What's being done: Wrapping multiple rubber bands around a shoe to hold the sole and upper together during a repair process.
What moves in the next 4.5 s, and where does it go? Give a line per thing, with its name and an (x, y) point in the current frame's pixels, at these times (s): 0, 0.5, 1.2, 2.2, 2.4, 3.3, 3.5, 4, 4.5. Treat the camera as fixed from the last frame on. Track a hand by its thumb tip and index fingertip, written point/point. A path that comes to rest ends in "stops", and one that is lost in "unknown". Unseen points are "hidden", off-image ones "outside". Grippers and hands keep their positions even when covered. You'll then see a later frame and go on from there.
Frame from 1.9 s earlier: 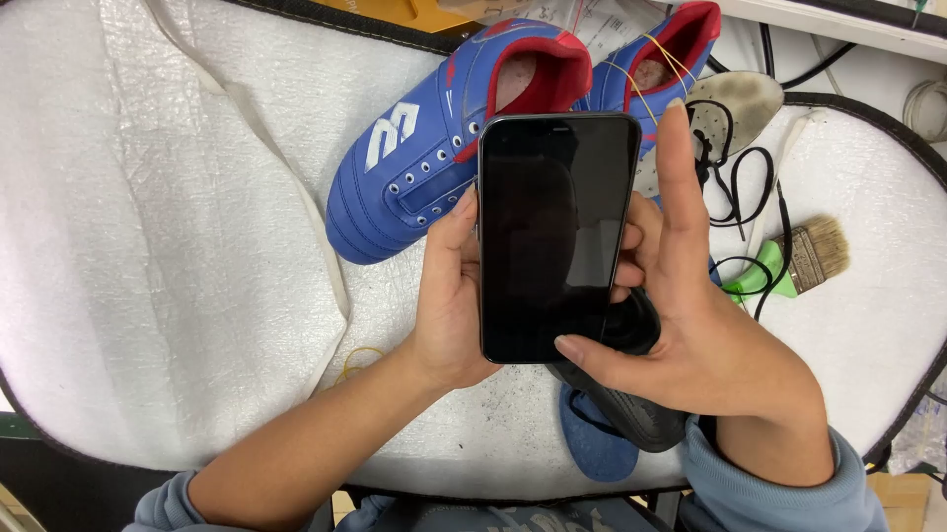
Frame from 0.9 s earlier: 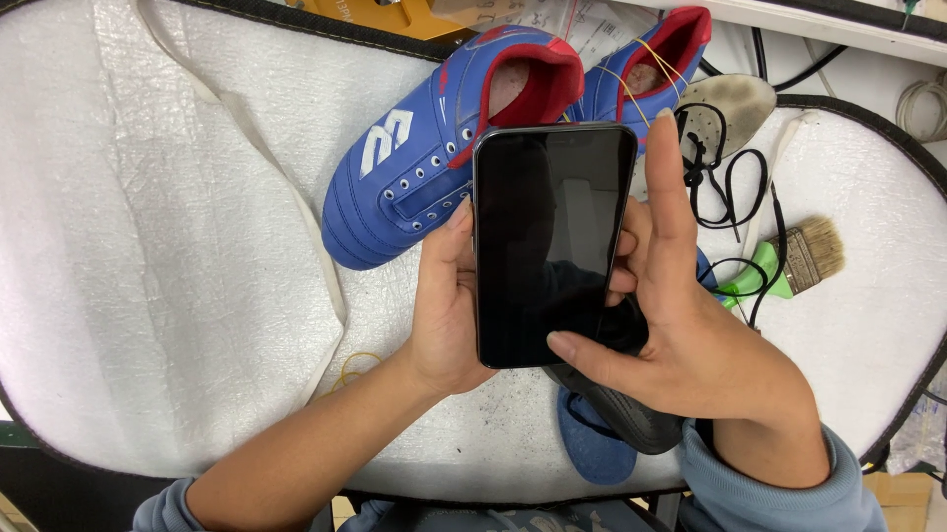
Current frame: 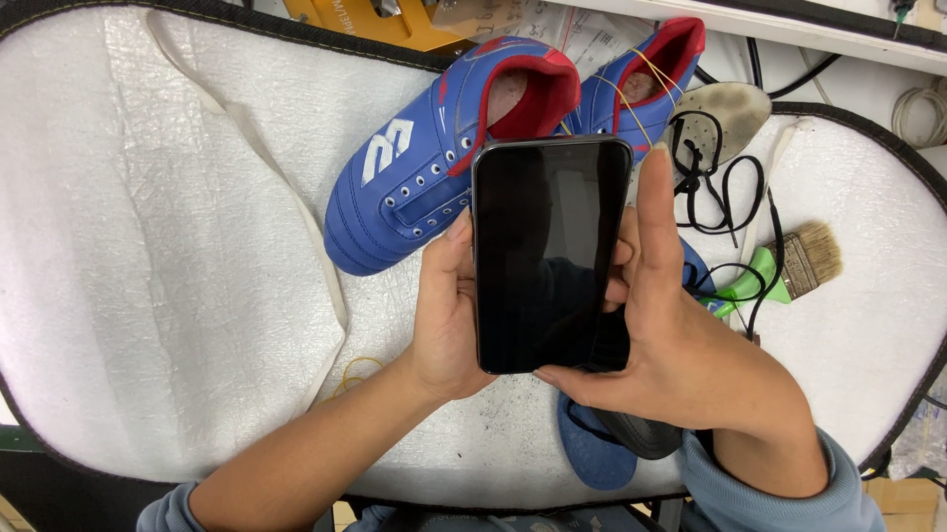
left hand: (467, 216)/(541, 199) (466, 223)/(554, 208) (473, 222)/(563, 212) (468, 222)/(535, 207) (466, 223)/(537, 199) (469, 217)/(548, 208) (469, 217)/(538, 206) (470, 219)/(542, 212) (467, 219)/(546, 209)
right hand: (544, 370)/(669, 165) (587, 301)/(649, 131) (587, 287)/(642, 137) (554, 369)/(665, 157) (558, 354)/(670, 145) (563, 313)/(642, 136) (558, 322)/(645, 136) (559, 320)/(647, 134) (569, 311)/(641, 135)

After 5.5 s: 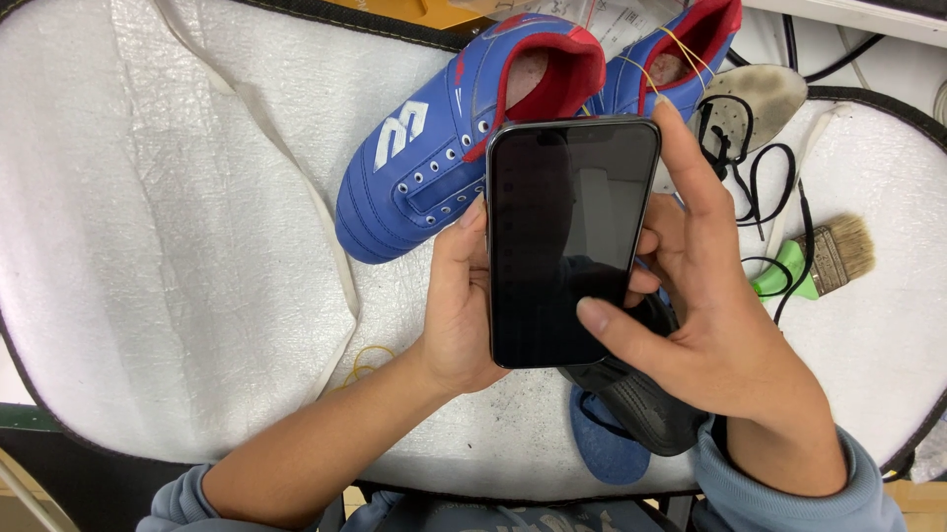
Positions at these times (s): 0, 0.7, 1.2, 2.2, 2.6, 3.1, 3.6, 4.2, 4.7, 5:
black smartphone: (567, 242) (567, 241) (567, 241) (583, 257) (589, 262) (587, 262) (596, 266) (593, 265) (577, 280) (568, 289)
left hand: (478, 202)/(573, 190) (479, 201)/(567, 183) (482, 201)/(573, 184) (494, 224)/(555, 205) (498, 226)/(565, 211) (497, 233)/(557, 215) (516, 231)/(590, 223) (507, 223)/(577, 213) unknown
right hand: (585, 302)/(667, 117) (579, 309)/(667, 120) (582, 311)/(669, 114) (630, 273)/(688, 155) (656, 253)/(702, 166) (661, 251)/(700, 161) (599, 275)/(699, 178) (681, 250)/(700, 159) unknown

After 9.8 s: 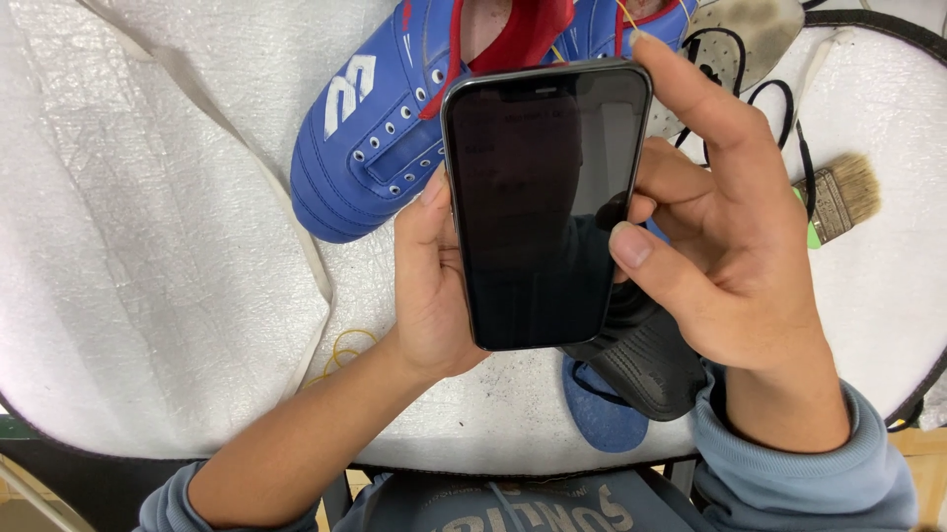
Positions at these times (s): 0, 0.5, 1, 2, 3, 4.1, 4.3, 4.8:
black smartphone: (543, 205) (542, 208) (548, 228) (615, 301) (582, 266) (588, 272) (577, 265) (507, 211)
left hand: (439, 177)/(521, 142) (439, 177)/(518, 137) (446, 188)/(554, 161) (498, 235)/(584, 209) (467, 217)/(566, 183) (477, 215)/(572, 189) (463, 213)/(572, 186) (403, 173)/(483, 139)
right hand: (621, 225)/(657, 56) (625, 214)/(654, 62) (577, 298)/(667, 59) (745, 240)/(811, 182) (685, 240)/(730, 141) (675, 239)/(740, 148) (684, 248)/(712, 114) (500, 326)/(619, 100)

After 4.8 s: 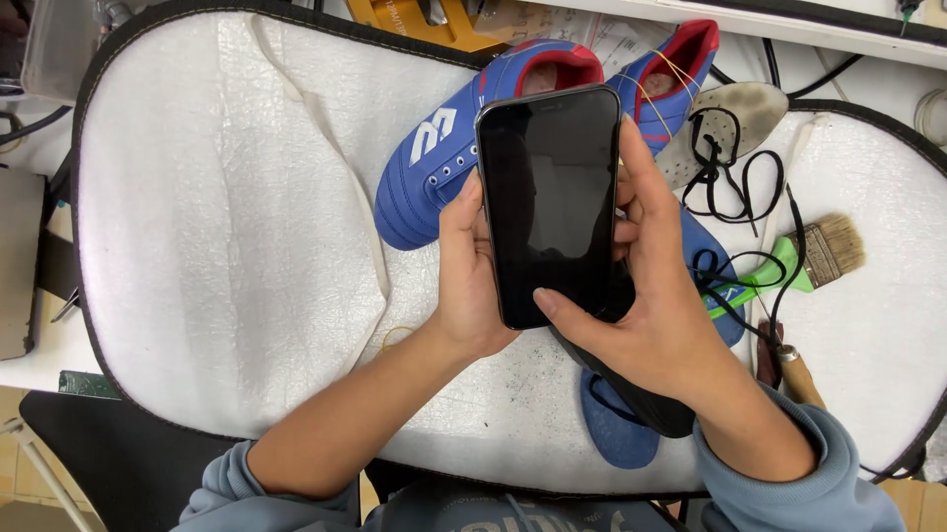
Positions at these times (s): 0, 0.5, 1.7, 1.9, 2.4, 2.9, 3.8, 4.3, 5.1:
black smartphone: (550, 205) (554, 212) (575, 237) (563, 221) (553, 214) (558, 217) (572, 239) stops
left hand: (478, 178)/(537, 158) (479, 186)/(543, 172) (489, 209)/(564, 183) (482, 197)/(569, 188) (475, 182)/(544, 165) (480, 195)/(541, 172) (488, 210)/(564, 188) (488, 214)/(560, 184) (489, 219)/(559, 189)
right hand: (539, 290)/(630, 132) (523, 295)/(640, 141) (614, 282)/(685, 123) (597, 303)/(682, 118) (578, 308)/(640, 132) (530, 309)/(635, 137) (618, 276)/(673, 134) (627, 280)/(675, 143) (628, 280)/(679, 148)

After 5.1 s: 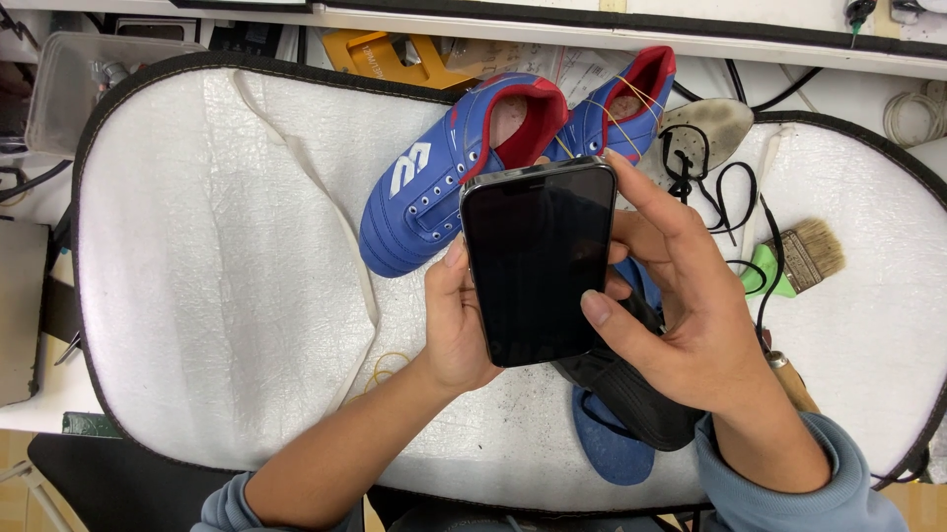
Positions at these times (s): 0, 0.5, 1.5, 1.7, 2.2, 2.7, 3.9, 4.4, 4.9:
black smartphone: (539, 262) (536, 260) (545, 262) (555, 267) (557, 268) (549, 264) (553, 267) (551, 260) (536, 240)
left hand: (458, 242)/(524, 210) (456, 241)/(516, 206) (468, 242)/(539, 218) (476, 245)/(549, 222) (476, 246)/(548, 224) (471, 242)/(537, 218) (475, 245)/(544, 221) (471, 242)/(535, 215) (465, 219)/(521, 193)
right hand: (587, 293)/(621, 167) (584, 290)/(617, 165) (588, 273)/(622, 170) (587, 269)/(632, 182) (583, 263)/(638, 183) (626, 252)/(631, 173) (633, 249)/(640, 176) (621, 248)/(634, 167) (553, 300)/(606, 144)

